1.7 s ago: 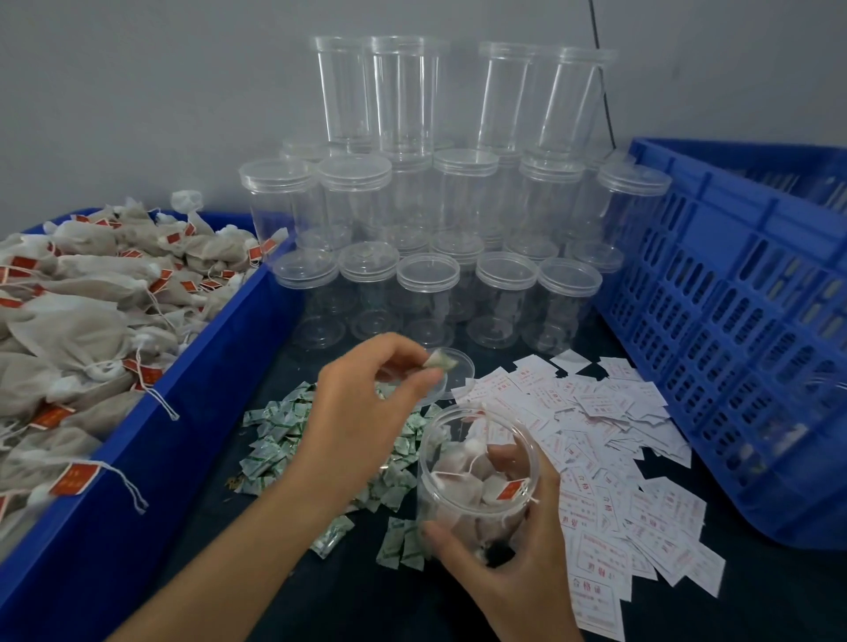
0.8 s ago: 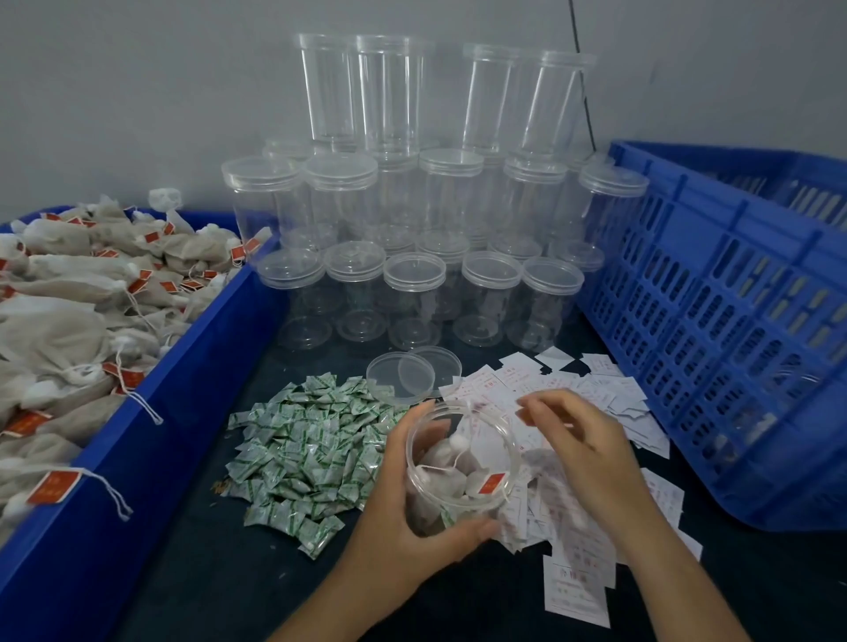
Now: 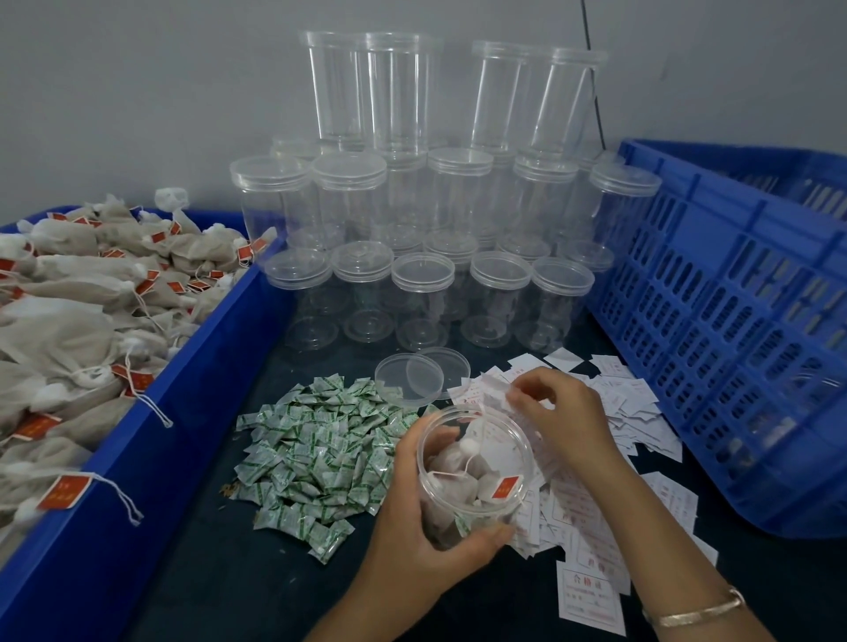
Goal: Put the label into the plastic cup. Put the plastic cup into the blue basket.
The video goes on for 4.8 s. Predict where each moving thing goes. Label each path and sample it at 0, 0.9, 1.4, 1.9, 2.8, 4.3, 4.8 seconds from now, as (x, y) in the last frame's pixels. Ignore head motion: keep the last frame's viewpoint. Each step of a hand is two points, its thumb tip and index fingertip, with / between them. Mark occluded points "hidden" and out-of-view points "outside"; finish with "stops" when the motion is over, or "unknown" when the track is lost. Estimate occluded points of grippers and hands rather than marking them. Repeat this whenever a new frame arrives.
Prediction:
clear plastic cup: (472, 477) (473, 476) (466, 480) (652, 370) hidden hidden hidden
white paper label: (495, 393) (504, 365) hidden hidden hidden hidden hidden
clear plastic cup: (422, 311) (422, 311) (422, 311) (422, 311) (422, 311) (429, 292) (491, 425)
clear round lid: (422, 271) (422, 271) (422, 271) (422, 271) (422, 271) (425, 245) (488, 372)
left hand: (513, 528)/(452, 411) (511, 524)/(447, 411) (511, 526)/(448, 414) (707, 444)/(624, 290) (804, 310)/outside (395, 347)/(381, 296) (556, 510)/(491, 365)
right hand: (510, 393)/(511, 393) (513, 360)/(506, 360) (477, 483)/(458, 497) (637, 456)/(577, 282) (794, 307)/(810, 312) (392, 257)/(436, 235) (462, 423)/(458, 306)

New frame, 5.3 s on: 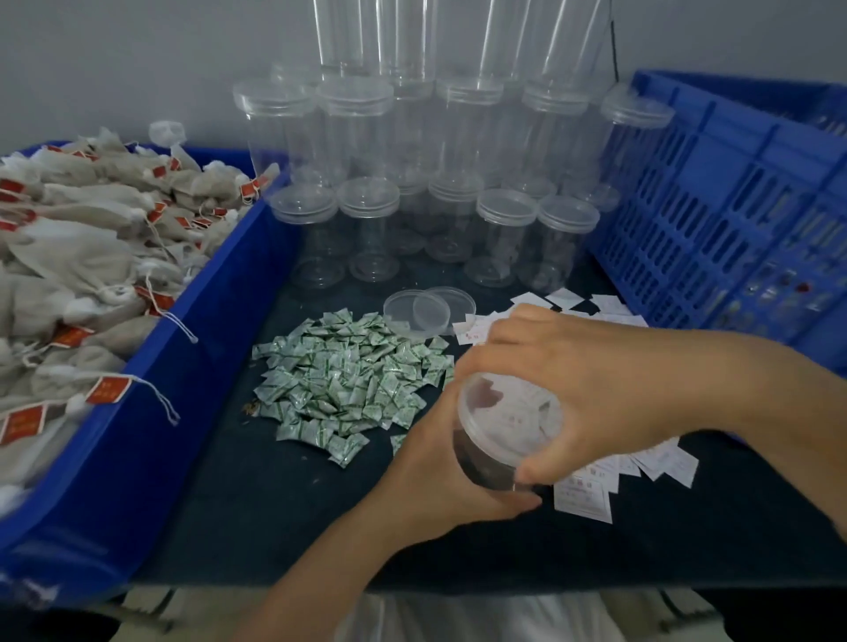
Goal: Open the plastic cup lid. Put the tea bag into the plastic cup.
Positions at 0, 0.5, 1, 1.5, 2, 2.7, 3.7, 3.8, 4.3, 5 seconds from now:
clear plastic cup: (503, 443) (509, 448) (505, 451) (512, 449) (503, 443) (501, 441) (430, 408) stops
clear round lid: (512, 416) (523, 415) (511, 408) (520, 410) (483, 276) (461, 279) stops
left hand: (537, 508)/(504, 389) (531, 503)/(498, 385) (532, 503)/(502, 383) (535, 505)/(497, 380) (527, 511)/(491, 387) (524, 550)/(463, 351) (172, 267)/(167, 274) (172, 267)/(168, 273) (171, 261)/(147, 269) (411, 299)/(419, 286)
right hand: (512, 478)/(468, 406) (528, 515)/(436, 385) (484, 460)/(450, 399) (555, 473)/(460, 415) (462, 297)/(499, 271) (555, 381)/(521, 340) (405, 476)/(447, 371) stops

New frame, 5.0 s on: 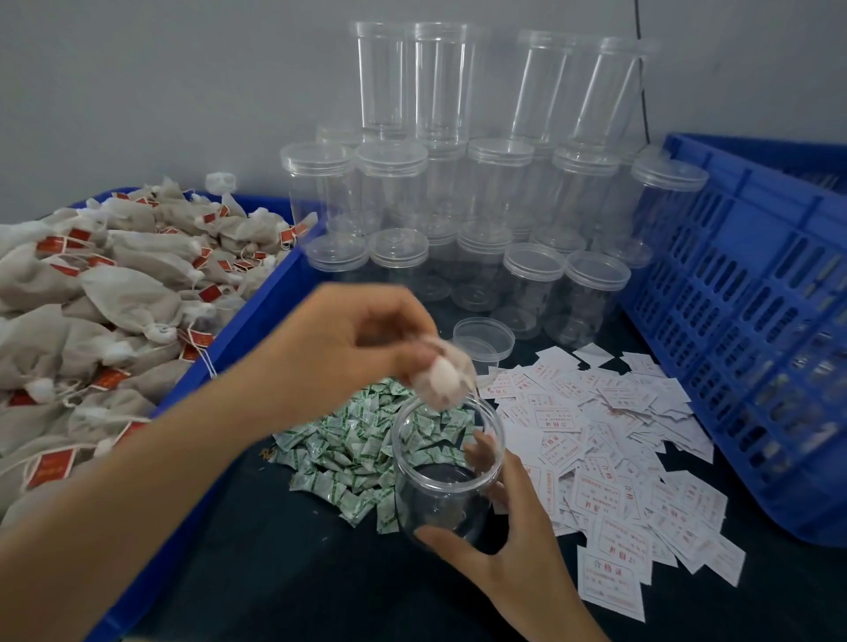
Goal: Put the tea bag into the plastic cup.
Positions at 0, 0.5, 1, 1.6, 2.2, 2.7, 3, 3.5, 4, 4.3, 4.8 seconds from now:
cloth tea bag with red tag: (443, 375) (427, 489) (427, 489) (427, 489) (427, 489) hidden hidden hidden hidden hidden hidden
cloth tea bag with red tag: hidden hidden (250, 256) (450, 493) (450, 493) (450, 493) (450, 493) (450, 493) hidden hidden hidden
cloth tea bag with red tag: hidden hidden hidden hidden (220, 289) (467, 449) stops
cloth tea bag with red tag: hidden hidden hidden hidden hidden hidden hidden hidden (452, 419) (424, 446) (424, 446)
left hand: (431, 363)/(439, 351) (227, 286)/(229, 283) (266, 243)/(248, 248) (326, 281)/(335, 271) (226, 254)/(222, 257) (394, 307)/(394, 295) (209, 324)/(228, 323) (206, 279)/(201, 254) (448, 371)/(454, 346) (219, 311)/(226, 300) (198, 280)/(191, 274)

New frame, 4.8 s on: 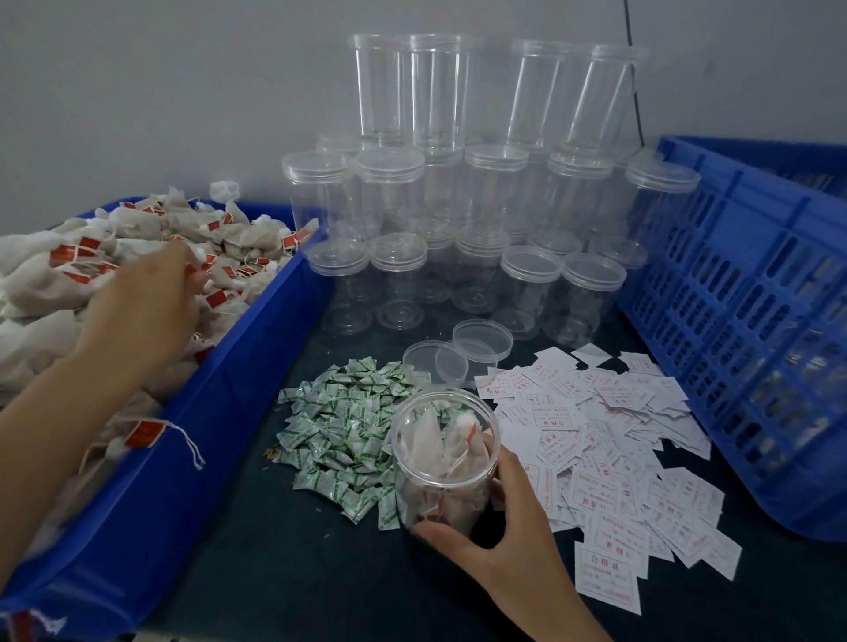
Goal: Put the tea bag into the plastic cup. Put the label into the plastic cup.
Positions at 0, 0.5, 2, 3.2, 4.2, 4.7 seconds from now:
cloth tea bag with red tag: hidden (200, 301) (447, 442) (447, 442) (447, 436) (436, 422)
small green sachet: hidden hidden hidden (393, 361) (454, 454) (456, 460)
white paper label: hidden hidden hidden hidden (531, 420) (436, 435)
left hand: (204, 285)/(197, 280) (219, 122)/(231, 150) (372, 413)/(376, 398) (397, 356)/(383, 353) (490, 493)/(441, 396) (492, 487)/(437, 395)
right hand: (416, 540)/(464, 430) (416, 540)/(465, 429) (417, 538)/(463, 432) (416, 538)/(461, 432) (528, 407)/(540, 410) (465, 448)/(453, 448)

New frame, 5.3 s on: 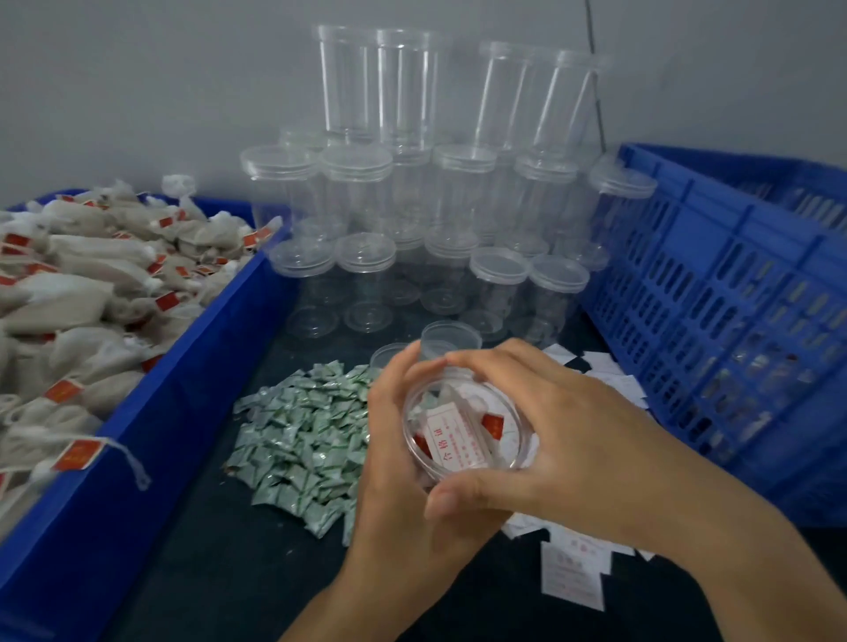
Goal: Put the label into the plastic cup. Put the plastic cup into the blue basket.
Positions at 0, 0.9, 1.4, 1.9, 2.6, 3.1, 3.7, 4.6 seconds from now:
clear plastic cup: (463, 428) outside hidden hidden hidden hidden hidden hidden
white paper label: (454, 438) (819, 152) hidden hidden hidden hidden hidden hidden
clear plastic cup: (548, 308) (548, 308) (548, 308) (548, 308) (548, 308) (552, 307) (462, 530) (460, 507)
clear round lid: (559, 273) (559, 273) (559, 273) (559, 273) (559, 273) (556, 270) (470, 490) (467, 470)
left hand: (525, 483)/(433, 340) (800, 232)/(821, 184) (735, 270)/(807, 205) (718, 284)/(805, 205) (448, 354)/(461, 313) (453, 370)/(463, 325) (507, 562)/(480, 437) (501, 553)/(483, 438)
right hand: (436, 511)/(433, 347) (845, 100)/outside (736, 267)/(751, 283) (758, 276)/(777, 285) (545, 286)/(554, 256) (541, 277)/(566, 265) (429, 561)/(426, 428) (441, 530)/(412, 474)

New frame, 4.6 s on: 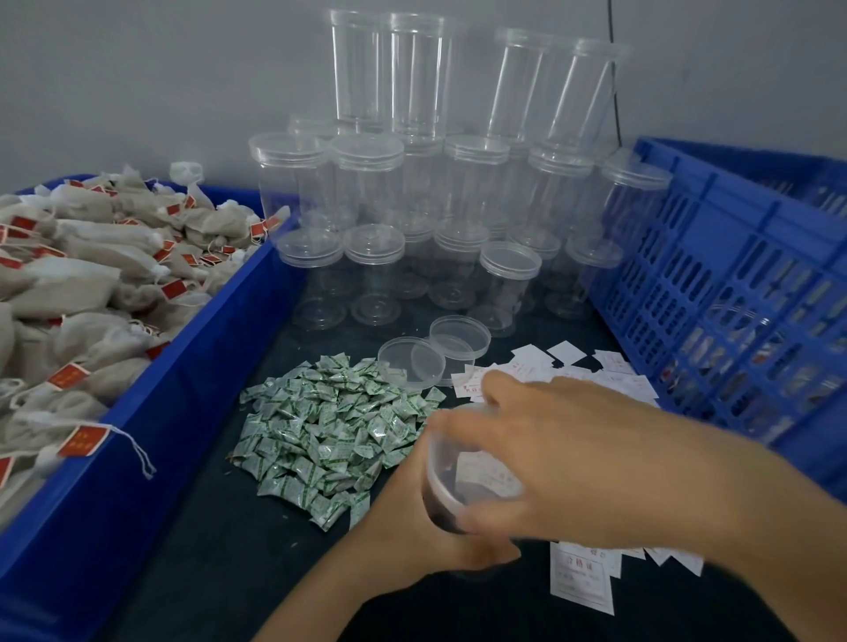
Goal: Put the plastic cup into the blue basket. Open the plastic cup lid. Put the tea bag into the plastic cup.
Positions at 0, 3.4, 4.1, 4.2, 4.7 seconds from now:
clear plastic cup: (470, 503) hidden (440, 482) stops
clear round lid: (479, 466) (459, 329) stops

